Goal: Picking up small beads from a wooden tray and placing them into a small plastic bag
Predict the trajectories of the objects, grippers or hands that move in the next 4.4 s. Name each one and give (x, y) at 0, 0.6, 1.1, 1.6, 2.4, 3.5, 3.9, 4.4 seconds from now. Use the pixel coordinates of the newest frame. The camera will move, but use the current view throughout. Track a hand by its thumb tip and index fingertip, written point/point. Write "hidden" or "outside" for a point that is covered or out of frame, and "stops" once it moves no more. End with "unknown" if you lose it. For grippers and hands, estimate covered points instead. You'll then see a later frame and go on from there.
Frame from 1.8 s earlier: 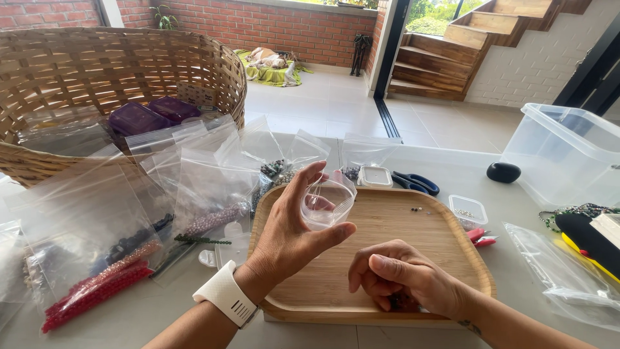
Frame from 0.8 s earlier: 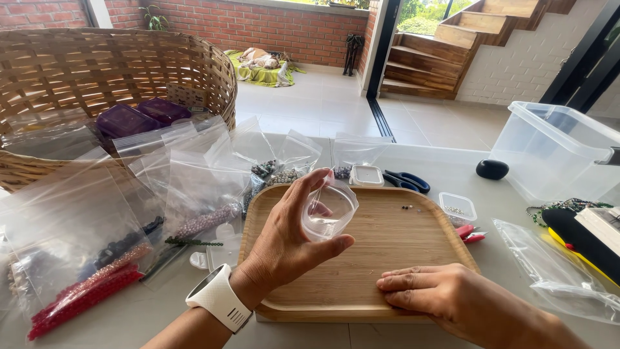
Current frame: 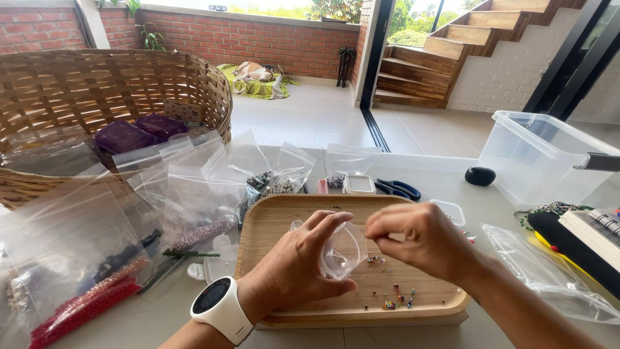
small clear plastic zip bag: (341, 250) (337, 242) (339, 242) (339, 241) (316, 211) (318, 216) (333, 233) (342, 248)
bunch of small multicolored beads: (396, 300) (396, 300) (396, 300) (395, 299) (392, 300) (373, 299) (375, 302) (383, 297)
left hand: (352, 290)/(351, 217) (353, 278)/(346, 209) (353, 279)/(347, 213) (353, 279)/(346, 210) (340, 237)/(313, 174) (340, 241)/(316, 178) (350, 269)/(335, 192) (354, 286)/(349, 206)
right hand: (370, 247)/(365, 244) (359, 236)/(360, 234) (463, 293)/(467, 298) (415, 300)/(423, 303) (366, 244)/(350, 269) (386, 304)/(353, 291) (386, 285)/(373, 279) (366, 241)/(367, 242)

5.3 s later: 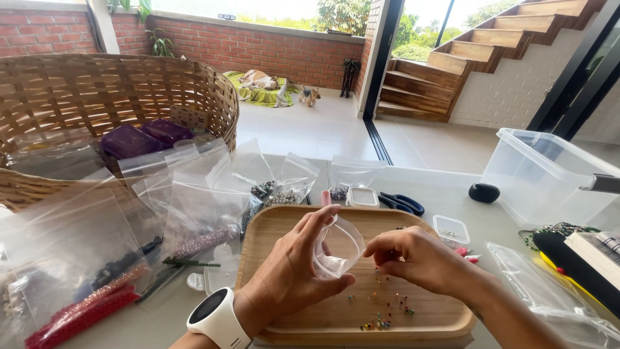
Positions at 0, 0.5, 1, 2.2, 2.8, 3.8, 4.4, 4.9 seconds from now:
small clear plastic zip bag: (336, 249) (341, 258) (339, 253) (343, 257) stops
left hand: (352, 284)/(340, 210) (352, 295)/(347, 217) (351, 291)/(344, 215) (351, 295)/(347, 217) stops
right hand: (376, 268)/(361, 262) (360, 244)/(347, 217) (375, 272)/(359, 248) (380, 258)/(365, 243) (362, 249)/(349, 210) (380, 270)/(357, 233) (381, 276)/(354, 244) (372, 264)/(359, 230)

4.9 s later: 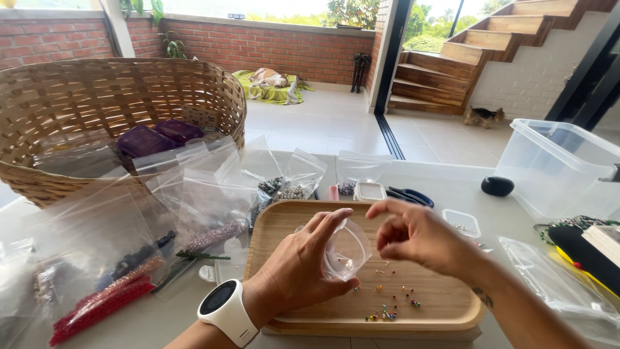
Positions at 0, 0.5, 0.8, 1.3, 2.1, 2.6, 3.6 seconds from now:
small clear plastic zip bag: (346, 251) (342, 249) (344, 249) (345, 251) (329, 229) (333, 237) (330, 234)
left hand: (354, 289)/(349, 210) (355, 285)/(348, 209) (354, 287)/(349, 209) (353, 287)/(348, 210) (340, 254)/(328, 195) (350, 275)/(333, 193) (348, 272)/(331, 193)
right hand: (376, 257)/(363, 224) (379, 274)/(356, 234) (384, 271)/(359, 232) (365, 240)/(362, 211) (367, 283)/(359, 279) (372, 245)/(378, 237) (363, 257)/(361, 258)

